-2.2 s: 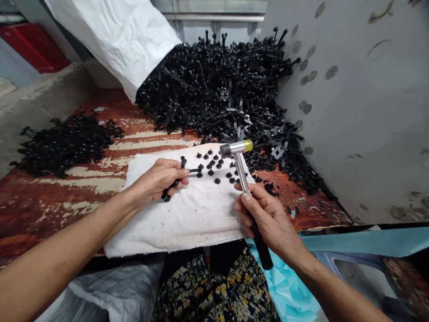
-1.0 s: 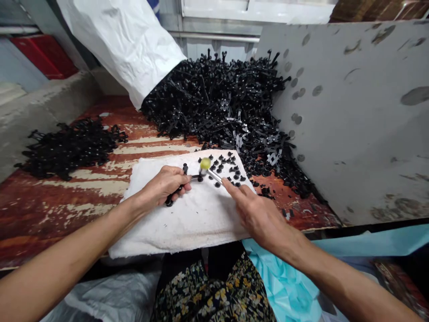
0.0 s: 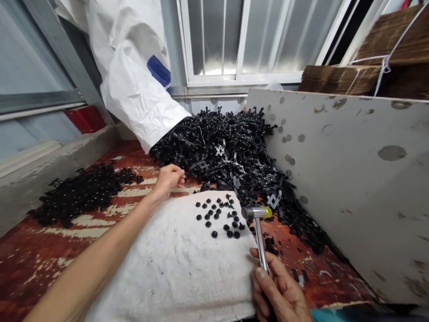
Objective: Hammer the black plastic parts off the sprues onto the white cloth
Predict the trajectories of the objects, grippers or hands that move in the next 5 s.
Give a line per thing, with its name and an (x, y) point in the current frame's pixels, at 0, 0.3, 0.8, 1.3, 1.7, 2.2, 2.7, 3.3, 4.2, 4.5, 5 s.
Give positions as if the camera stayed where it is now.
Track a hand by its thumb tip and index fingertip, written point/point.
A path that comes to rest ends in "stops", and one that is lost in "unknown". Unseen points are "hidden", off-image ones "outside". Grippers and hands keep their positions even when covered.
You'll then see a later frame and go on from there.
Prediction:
yellow-tipped mallet: (264, 260) (264, 261) (263, 262) (241, 261) (249, 272) (232, 261) (224, 258) (265, 272) (264, 270) (256, 258) (242, 244)
black plastic scissor linkage: hidden (182, 187) (177, 230) (214, 268) (218, 291) (203, 295) (209, 294) (203, 248) (203, 250) (199, 250) (197, 248)
left hand: (188, 172)/(183, 173) (177, 185)/(172, 186) (167, 247)/(161, 243) (198, 287)/(194, 288) (199, 321)/(203, 316) (211, 294)/(200, 287) (208, 289)/(200, 308) (213, 237)/(201, 252) (211, 237)/(200, 253) (209, 237)/(199, 251) (208, 235)/(198, 250)

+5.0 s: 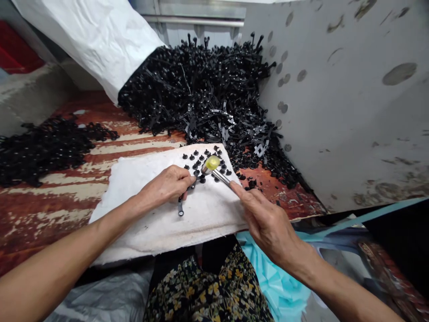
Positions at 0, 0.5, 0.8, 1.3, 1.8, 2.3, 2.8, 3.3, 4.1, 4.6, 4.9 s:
yellow-tipped mallet: (228, 182) (242, 183) (219, 185) (214, 177) (240, 192) (239, 194) (238, 194) (235, 180) (227, 176) (219, 168) (221, 167)
black plastic scissor linkage: (186, 191) (189, 191) (210, 206) (196, 200) (185, 175) (187, 175) (187, 175) (188, 176) (186, 173) stops
left hand: (196, 181)/(186, 193) (198, 183)/(186, 196) (206, 204)/(200, 213) (207, 194)/(194, 196) (189, 170)/(186, 174) (189, 171)/(187, 173) (190, 171)/(187, 173) (193, 172)/(188, 174) (191, 169)/(184, 170) stops
right hand: (249, 207)/(230, 180) (248, 197)/(235, 174) (215, 195)/(217, 196) (208, 187)/(213, 192) (230, 198)/(231, 204) (231, 200)/(231, 205) (230, 200)/(230, 206) (242, 194)/(231, 170) (240, 196)/(224, 170) (238, 192)/(220, 169) (239, 190)/(221, 168)

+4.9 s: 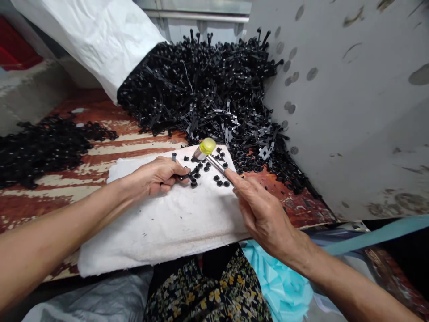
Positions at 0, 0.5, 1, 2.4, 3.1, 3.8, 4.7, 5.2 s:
yellow-tipped mallet: (223, 172) (216, 177) (240, 180) (239, 196) (231, 193) (205, 173) (206, 172) (226, 177)
black plastic scissor linkage: (187, 175) (187, 175) (178, 181) (179, 188) (177, 187) (175, 185) (173, 185) (195, 192)
left hand: (190, 171)/(183, 171) (189, 172)/(184, 171) (185, 168)/(179, 172) (187, 172)/(181, 185) (185, 173)/(174, 183) (181, 175)/(171, 183) (179, 178)/(169, 184) (175, 175)/(172, 185)
right hand: (243, 197)/(224, 172) (243, 199)/(220, 172) (247, 200)/(233, 174) (245, 209)/(237, 189) (240, 206)/(227, 184) (228, 193)/(207, 172) (224, 186)/(204, 166) (210, 185)/(216, 188)

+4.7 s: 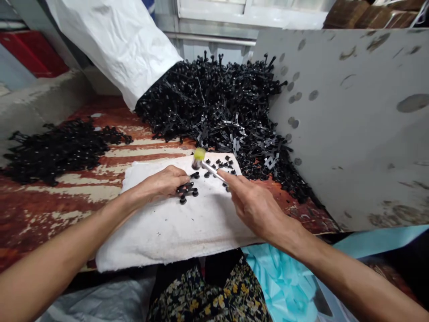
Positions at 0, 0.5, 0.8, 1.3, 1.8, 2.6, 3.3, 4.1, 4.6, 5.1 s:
yellow-tipped mallet: (219, 176) (239, 182) (228, 188) (251, 196) stops
black plastic scissor linkage: (186, 188) (209, 194) (199, 198) (197, 183) (200, 184) stops
left hand: (192, 181)/(183, 187) (190, 178)/(186, 187) (213, 187)/(198, 201) (206, 179)/(194, 185) (204, 179)/(199, 187) (204, 176)/(191, 184) stops
right hand: (235, 190)/(217, 171) (224, 189)/(228, 192) (220, 196)/(221, 199) (243, 203)/(241, 206) (242, 203)/(239, 206) stops

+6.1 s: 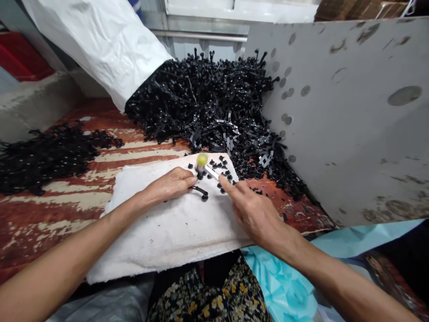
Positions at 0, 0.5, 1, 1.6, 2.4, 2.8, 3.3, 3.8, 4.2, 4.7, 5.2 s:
yellow-tipped mallet: (219, 177) (236, 174) (267, 190) (271, 193) (255, 205) (251, 207) (262, 201) (241, 211) (272, 211) (270, 209) (264, 209)
black plastic scissor linkage: hidden hidden hidden (190, 156) (222, 199) (218, 207) (226, 204) (223, 207) (218, 201) (217, 202) (215, 200)
left hand: (199, 183)/(186, 190) (195, 180)/(181, 188) (175, 130)/(173, 134) (199, 150)/(193, 149) (227, 208)/(209, 224) (231, 193)/(215, 202) (239, 203)/(219, 194) (237, 200)/(218, 210) (230, 192)/(215, 199) (229, 192)/(215, 200) (217, 190)/(214, 199)
right hand: (240, 199)/(219, 171) (241, 190)/(228, 167) (263, 189)/(260, 185) (263, 190)/(261, 193) (237, 212)/(242, 218) (243, 214)/(241, 219) (249, 210)/(247, 213) (233, 221)/(234, 224) (260, 210)/(261, 215) (258, 212)/(258, 215) (262, 211)/(252, 207)

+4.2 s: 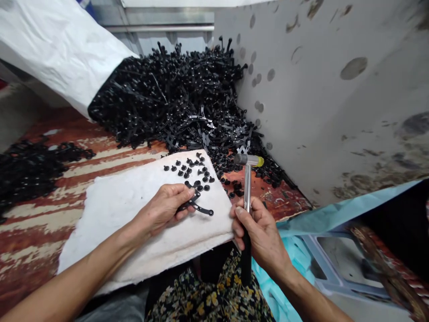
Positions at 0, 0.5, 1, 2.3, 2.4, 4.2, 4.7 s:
yellow-tipped mallet: (247, 202) (245, 201) (240, 202) (234, 193) (239, 186) stops
black plastic scissor linkage: (193, 200) (193, 202) (192, 199) (189, 202) (187, 204) hidden (181, 193)
left hand: (204, 190)/(191, 199) (203, 190)/(191, 200) (194, 189)/(190, 200) (197, 194)/(186, 203) (198, 195)/(186, 206) unknown
right hand: (234, 204)/(238, 208) (233, 205)/(236, 208) (237, 204)/(230, 201) (246, 209)/(226, 182) (247, 202)/(232, 173) (241, 190)/(229, 188) (243, 192)/(230, 189)

